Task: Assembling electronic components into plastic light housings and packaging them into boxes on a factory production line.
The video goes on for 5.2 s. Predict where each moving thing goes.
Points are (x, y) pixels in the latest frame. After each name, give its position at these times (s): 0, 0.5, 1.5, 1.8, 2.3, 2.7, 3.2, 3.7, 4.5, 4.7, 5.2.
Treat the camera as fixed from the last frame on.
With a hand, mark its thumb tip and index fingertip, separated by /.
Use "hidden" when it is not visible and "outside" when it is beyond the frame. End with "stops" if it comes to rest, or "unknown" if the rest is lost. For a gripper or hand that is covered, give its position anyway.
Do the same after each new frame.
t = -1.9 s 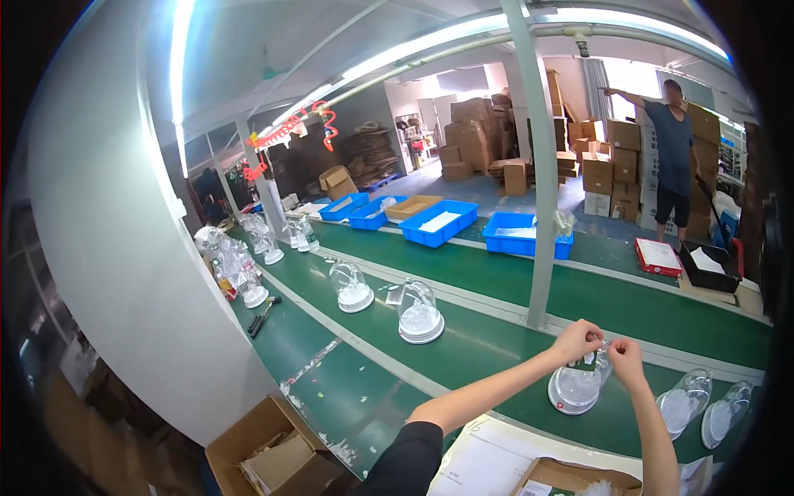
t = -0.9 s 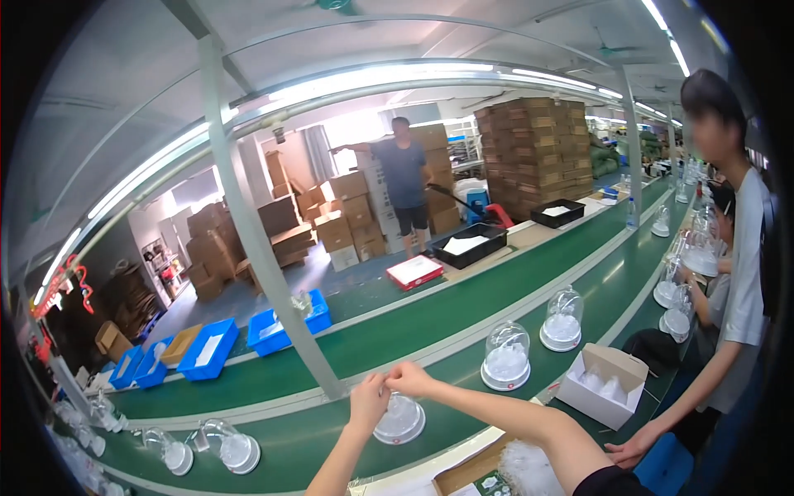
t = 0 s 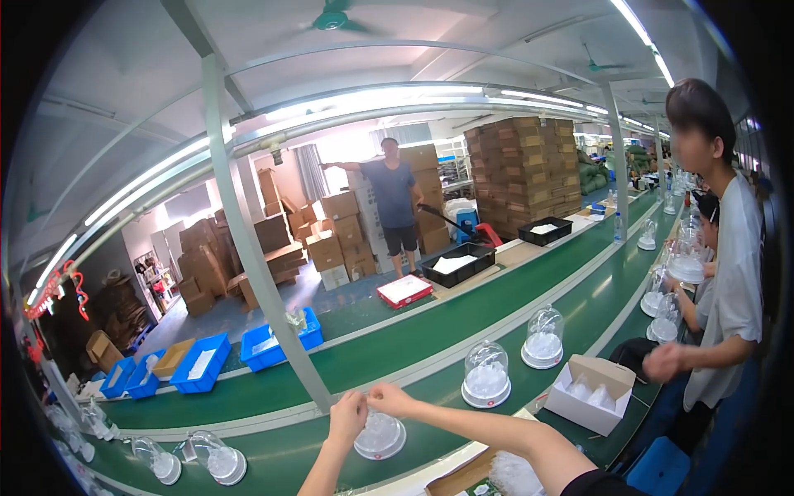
green and white hang tag: hidden hidden hidden hidden (496, 467) (509, 449) (547, 451) (566, 451) (545, 474) stops
left hand: (365, 402)/(364, 401) (388, 446)/(375, 428) outside outside (488, 480)/(472, 461) (510, 452)/(502, 438) (529, 459)/(542, 443) (556, 455)/(553, 438) (546, 469)/(547, 463) stops
right hand: (368, 401)/(374, 403) (496, 492)/(494, 485) (532, 477)/(531, 471) (538, 473)/(538, 466) (552, 468)/(553, 464) (553, 465)/(552, 463) (563, 463)/(561, 451) (574, 446)/(575, 444) (558, 453)/(556, 453) (566, 446)/(564, 450) (560, 456)/(563, 456)

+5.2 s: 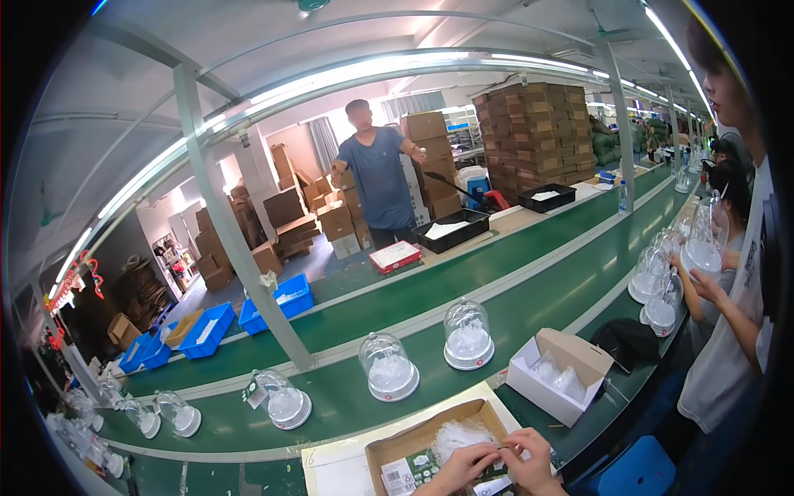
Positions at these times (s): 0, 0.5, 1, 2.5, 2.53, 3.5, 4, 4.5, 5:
green and white hang tag: (496, 464) (496, 471) (496, 470) (490, 461) (491, 462) (509, 455) (511, 468) (511, 482) (521, 492)
left hand: (496, 457)/(499, 452) (495, 459)/(500, 454) (496, 456)/(498, 454) (494, 461)/(496, 451) (495, 460)/(496, 450) (495, 435)/(505, 435) (501, 454)/(509, 450) (499, 466)/(496, 470) (516, 487)/(520, 494)
right hand: (509, 444)/(513, 445) (504, 456)/(502, 451) (505, 454)/(503, 450) (509, 454)/(512, 450) (509, 454)/(512, 450) (521, 438)/(519, 437) (508, 451)/(505, 446) (516, 474)/(514, 467) (527, 485)/(515, 467)

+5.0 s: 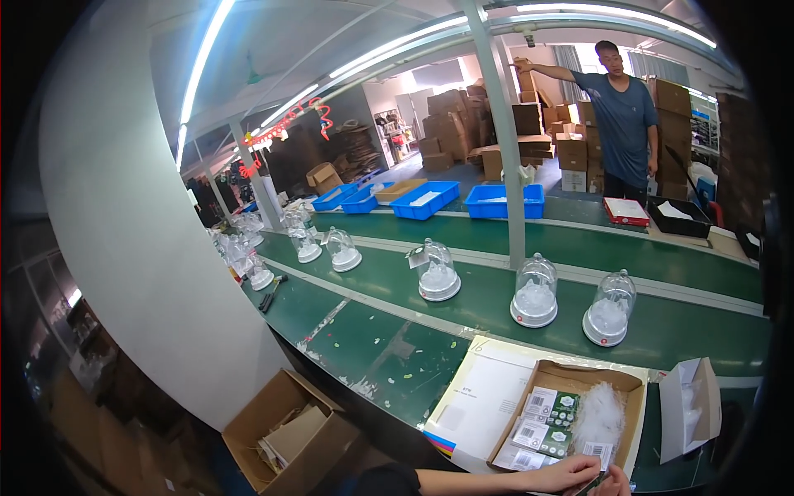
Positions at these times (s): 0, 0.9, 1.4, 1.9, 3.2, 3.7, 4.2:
green and white hang tag: (593, 484) (595, 467) (617, 441) (595, 423) (487, 315) (486, 287) (479, 269)
left hand: (600, 474)/(592, 483) (566, 468)/(571, 473) (560, 481)/(573, 452) (550, 470)/(562, 441) (504, 367)/(510, 346) (483, 298)/(485, 280) (479, 259)/(482, 254)
right hand: (600, 481)/(606, 460) (578, 482)/(579, 477) (570, 481)/(573, 473) (563, 470)/(563, 463) (512, 367)/(513, 360) (492, 282)/(494, 285) (491, 257)/(493, 260)

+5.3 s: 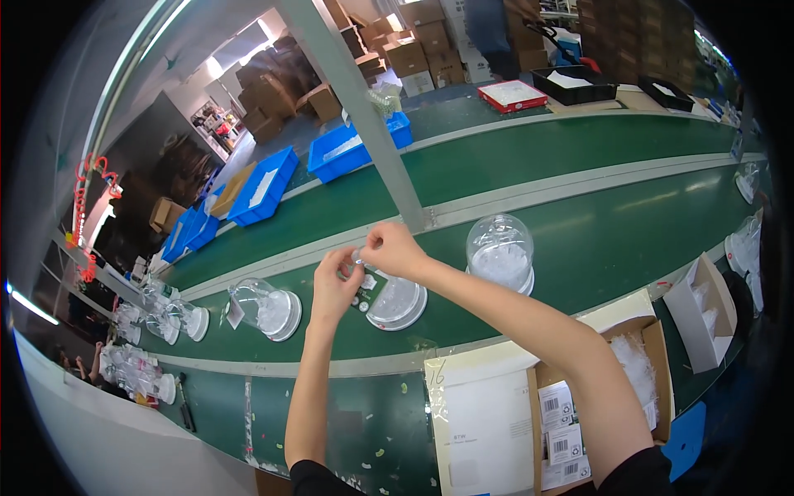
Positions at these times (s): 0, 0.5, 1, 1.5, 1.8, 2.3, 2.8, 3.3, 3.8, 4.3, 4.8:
green and white hang tag: (363, 291) (358, 297) (321, 288) (279, 293) stops
green and white hang tag: (638, 426) (638, 426) (638, 426) (638, 426) (638, 426) (650, 410) (636, 422) (614, 438) (550, 453) (526, 487) (503, 443)
left hand: (360, 267)/(355, 250) (358, 263)/(356, 250) (336, 256)/(335, 249) (348, 331)/(338, 301) (448, 441)/(461, 426) (463, 451)/(477, 441) (474, 458)/(489, 449) (543, 462)/(551, 425) (531, 447)/(531, 402) (521, 473)/(513, 392) (502, 445)/(524, 415)
right hand: (363, 254)/(374, 255) (353, 257)/(368, 263) (382, 272)/(390, 274) (585, 451)/(590, 429) (625, 457)/(643, 423) (645, 437)/(652, 425) (643, 429)/(652, 415) (632, 426)/(632, 410) (573, 444)/(572, 438) (539, 453)/(525, 448) (526, 431)/(517, 425)

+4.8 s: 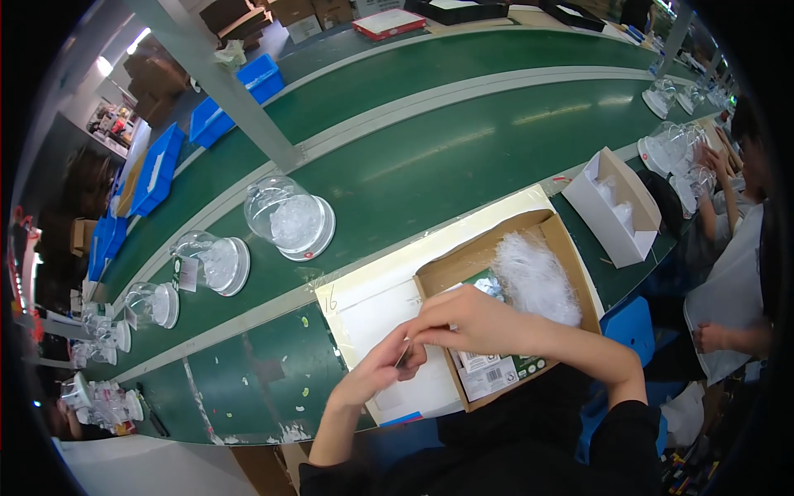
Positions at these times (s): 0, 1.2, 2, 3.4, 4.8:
green and white hang tag: (404, 356) (246, 230) (240, 237) hidden (173, 287)
left hand: (404, 358)/(430, 325) (236, 210)/(235, 202) (232, 220)/(229, 210) (226, 222)/(221, 223) (473, 374)/(481, 352)
right hand: (426, 339)/(414, 335) (246, 196)/(243, 193) (239, 204)/(242, 203) (229, 218)/(241, 217) (557, 349)/(557, 345)

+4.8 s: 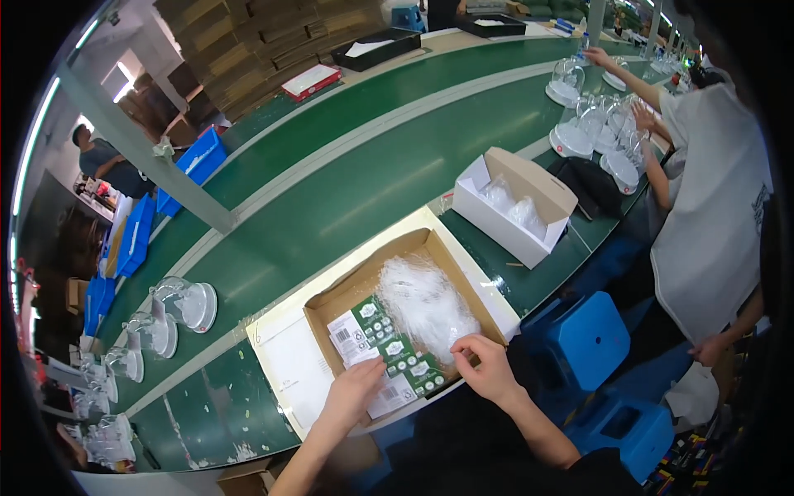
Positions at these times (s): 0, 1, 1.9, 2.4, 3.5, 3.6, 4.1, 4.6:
green and white hang tag: (401, 388) (458, 392) (465, 381) (458, 388) (389, 366) (389, 366) (393, 359) (400, 357)
left hand: (382, 386)/(384, 364) (447, 399)/(450, 389) (453, 392)/(455, 382) (452, 399)/(453, 396) (378, 368)/(377, 363) (377, 368)/(376, 363) (383, 362)/(382, 355) (388, 363)/(386, 354)
right hand: (458, 355)/(458, 351) (476, 389)/(472, 387) (476, 379)/(470, 376) (466, 384)/(458, 382) (454, 308)/(460, 306) (455, 305)/(462, 303) (471, 290)/(479, 294) (466, 299)/(463, 292)

